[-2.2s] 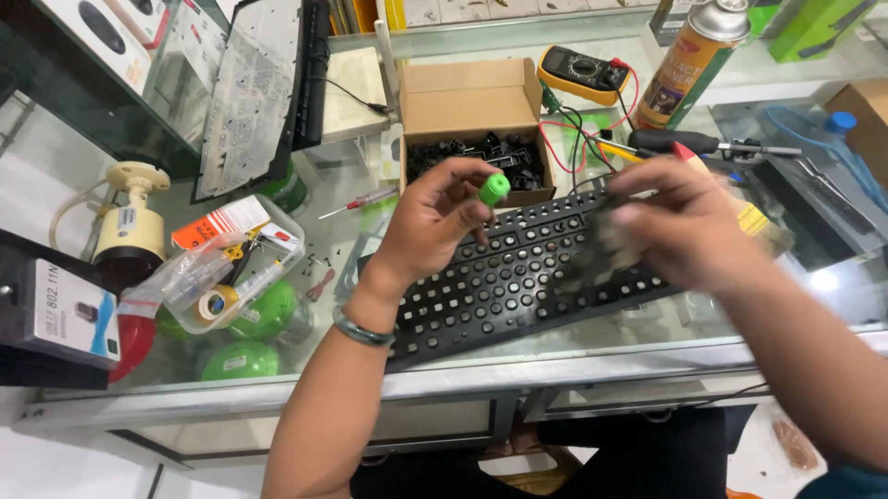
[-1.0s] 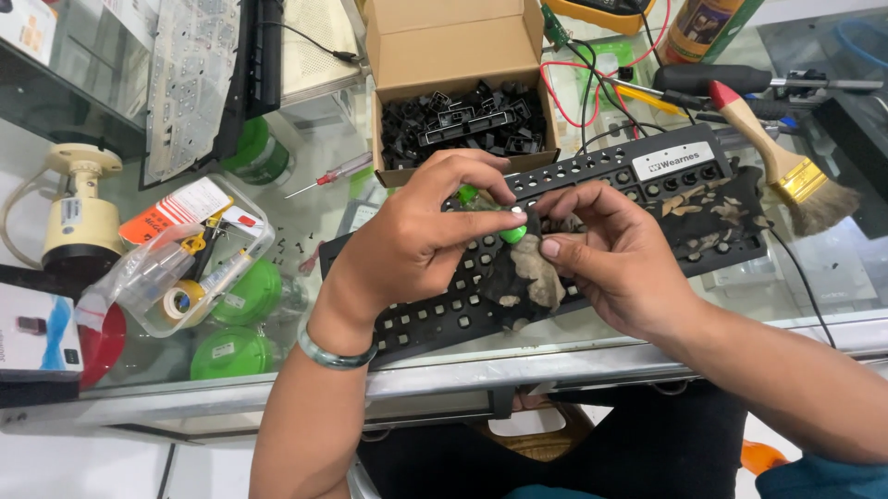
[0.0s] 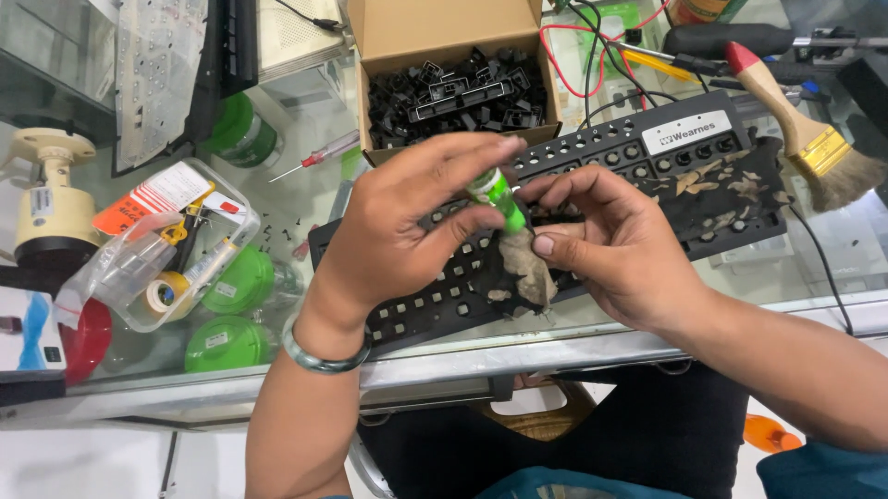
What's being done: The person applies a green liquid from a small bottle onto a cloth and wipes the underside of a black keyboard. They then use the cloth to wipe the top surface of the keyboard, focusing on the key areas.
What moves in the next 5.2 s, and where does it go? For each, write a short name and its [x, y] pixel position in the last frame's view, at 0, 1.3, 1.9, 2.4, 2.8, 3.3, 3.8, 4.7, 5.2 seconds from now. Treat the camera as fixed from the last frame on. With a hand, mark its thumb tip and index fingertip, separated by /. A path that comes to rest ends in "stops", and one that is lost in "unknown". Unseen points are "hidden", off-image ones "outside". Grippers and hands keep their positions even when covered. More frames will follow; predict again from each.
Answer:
small green bottle: [499, 200] [496, 206] [496, 208] [474, 195] [501, 215] [522, 218] [486, 217] [515, 233] [491, 224]
left hand: [503, 214]/[508, 148] [486, 192]/[503, 167] [487, 195]/[496, 176] [451, 200]/[458, 159] [513, 223]/[526, 202] [525, 227]/[539, 194] [472, 239]/[472, 185] [492, 212]/[522, 212] [467, 206]/[486, 202]
right hand: [540, 246]/[554, 210] [549, 240]/[567, 198] [549, 241]/[567, 198] [553, 241]/[568, 198] [555, 238]/[570, 196] [549, 245]/[563, 194] [555, 244]/[573, 189] [556, 248]/[574, 188] [553, 242]/[572, 181]

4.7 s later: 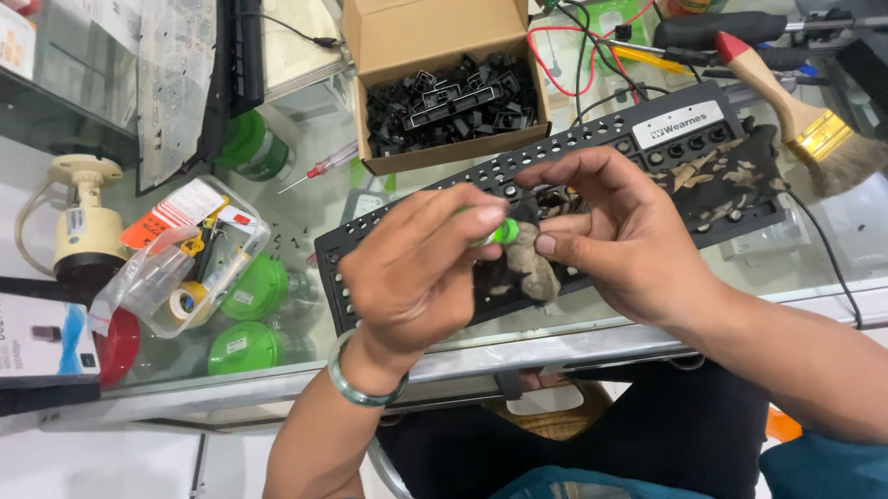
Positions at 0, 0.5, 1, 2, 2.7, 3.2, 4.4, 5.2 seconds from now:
small green bottle: [493, 231] [468, 223] [504, 218] [491, 212] [482, 224] [432, 183] [313, 205] [313, 205]
camouflage cloth: [533, 263] [530, 256] [532, 258] [528, 252] [527, 241] [522, 229] [614, 142] [724, 99]
black keyboard top frame: [552, 218] [552, 218] [552, 218] [552, 218] [552, 218] [552, 218] [533, 231] [538, 234]
left hand: [473, 212]/[494, 211] [448, 207]/[460, 203] [518, 231]/[510, 194] [497, 224]/[482, 190] [486, 243]/[478, 223] [443, 199]/[420, 162] [408, 216]/[399, 199] [413, 223]/[416, 211]
right hand: [542, 244]/[557, 186] [541, 239]/[555, 180] [543, 235]/[555, 179] [542, 232]/[557, 174] [541, 226]/[558, 176] [550, 229]/[557, 186] [615, 146]/[669, 94] [813, 91]/[885, 22]

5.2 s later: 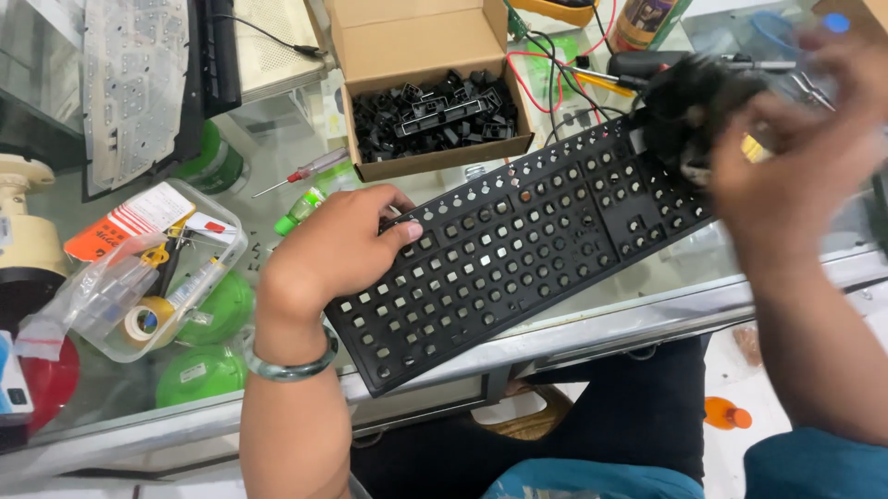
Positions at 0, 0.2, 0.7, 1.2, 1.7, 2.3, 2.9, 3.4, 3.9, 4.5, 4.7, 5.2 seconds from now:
camouflage cloth: [691, 114] [672, 141] [645, 150] [665, 140] [701, 114] [662, 123] [660, 137] [640, 142] [775, 95] [803, 90] [792, 105] [756, 151]
black keyboard top frame: [534, 233] [536, 238] [531, 242] [536, 242] [536, 238] [538, 234] [544, 229] [543, 222] [562, 246] [511, 80] [469, 24] [475, 7]
left hand: [412, 226]/[410, 216] [415, 226]/[412, 215] [415, 228]/[412, 220] [427, 227]/[417, 216] [434, 224]/[422, 210] [435, 222]/[423, 207] [439, 221]/[424, 207] [438, 221]/[427, 205] [418, 237]/[417, 220] [332, 179]/[330, 160] [343, 160]/[340, 134] [392, 160]/[386, 137]
right hand: [756, 109]/[811, 56] [600, 181]/[591, 158] [519, 237]/[533, 209] [521, 249]/[540, 204] [597, 183]/[622, 119] [610, 174]/[584, 125] [556, 200]/[540, 151] [523, 250]/[494, 199] outside outside [853, 29]/[875, 20] [795, 95]/[794, 78]

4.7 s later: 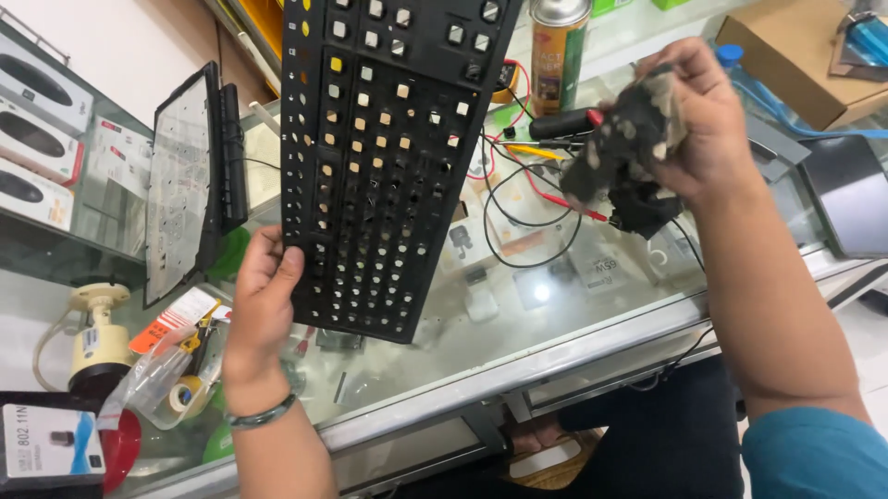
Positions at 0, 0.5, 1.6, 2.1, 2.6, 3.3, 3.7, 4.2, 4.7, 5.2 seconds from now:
camouflage cloth: [631, 146] [596, 189] [565, 263] [592, 266] [524, 272] [509, 276] [504, 280] [512, 281] [518, 278] [526, 275]
black keyboard top frame: [388, 132] [389, 120] [463, 117] [468, 128] [412, 142] [359, 154] [335, 167] [307, 164] [302, 165] [323, 160]
left hand: [294, 249]/[295, 230] [328, 243]/[328, 226] [389, 267]/[393, 252] [367, 277]/[394, 246] [296, 272]/[353, 211] [312, 247]/[324, 233] [307, 241]/[293, 202] [279, 253]/[250, 219] [298, 247]/[254, 212] [336, 255]/[283, 217]
right hand: [649, 85]/[665, 75] [605, 144]/[604, 132] [372, 187]/[362, 166] [404, 189]/[388, 181] [378, 311]/[364, 309] [374, 334]/[364, 329] [380, 301]/[360, 299] [378, 331]/[367, 331] [416, 235]/[392, 227] [399, 253]/[378, 248]

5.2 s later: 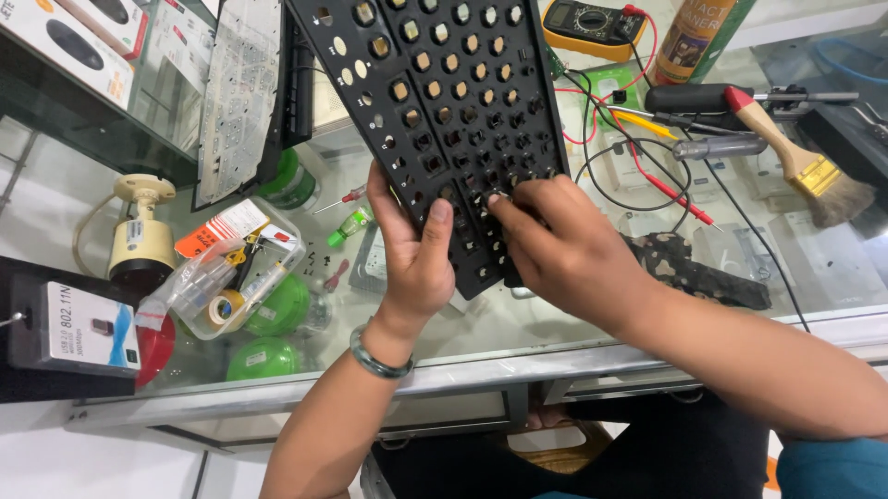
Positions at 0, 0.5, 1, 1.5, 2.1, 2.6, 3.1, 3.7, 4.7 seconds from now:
camouflage cloth: [673, 270] [677, 266] [681, 262] [670, 261] [661, 267] [666, 267] [693, 270] [686, 267] [616, 287]
black keyboard top frame: [451, 83] [447, 68] [437, 64] [444, 80] [451, 81] [463, 81] [472, 78] [473, 75] [459, 84]
left hand: [438, 200]/[387, 144] [450, 206]/[401, 151] [436, 210]/[389, 160] [438, 209]/[390, 156] [442, 213]/[396, 159] [460, 213]/[415, 157] [469, 220]/[428, 168] [473, 225]/[425, 170] [446, 213]/[406, 161]
right hand: [512, 213]/[492, 202] [514, 214]/[494, 208] [507, 229]/[482, 221] [518, 208]/[496, 210] [502, 218]/[484, 225] [523, 210]/[503, 211] [568, 165]/[553, 161] [536, 237]/[537, 242] [556, 186]/[541, 178]

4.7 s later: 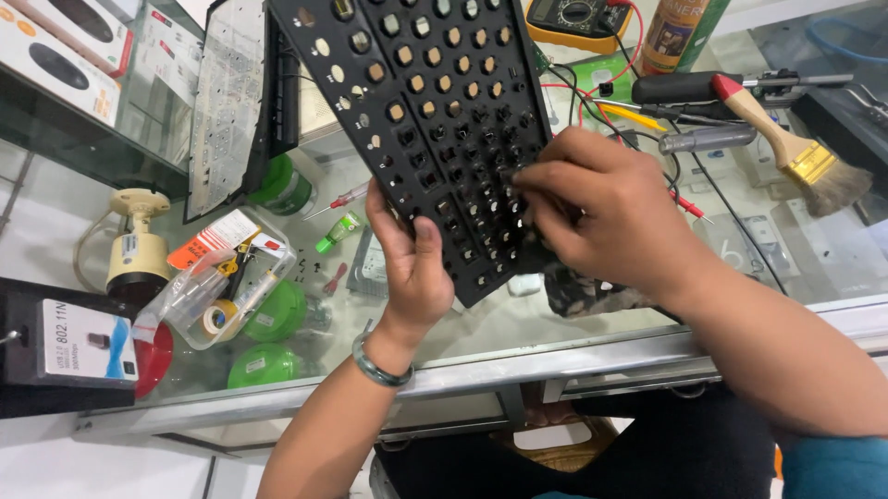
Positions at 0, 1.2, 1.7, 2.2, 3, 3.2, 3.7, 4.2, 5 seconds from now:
camouflage cloth: [594, 291] [667, 266] stops
black keyboard top frame: [430, 90] [398, 87] [403, 84] [433, 75] [409, 89] [420, 86] [424, 79] [418, 89] [429, 84]
left hand: [423, 221]/[383, 170] [420, 227]/[370, 182] [420, 225]/[376, 176] [433, 223]/[396, 169] [415, 222]/[376, 173] [426, 228]/[384, 181] [437, 234]/[394, 183] [436, 238]/[390, 187] [449, 242]/[407, 191]
right hand: [531, 189]/[514, 182] [496, 227]/[478, 198] [520, 206]/[478, 207] [531, 207]/[499, 213] [513, 209]/[489, 185] [507, 210]/[512, 224] [513, 216]/[486, 207] [506, 206]/[504, 187] [500, 222]/[509, 220]

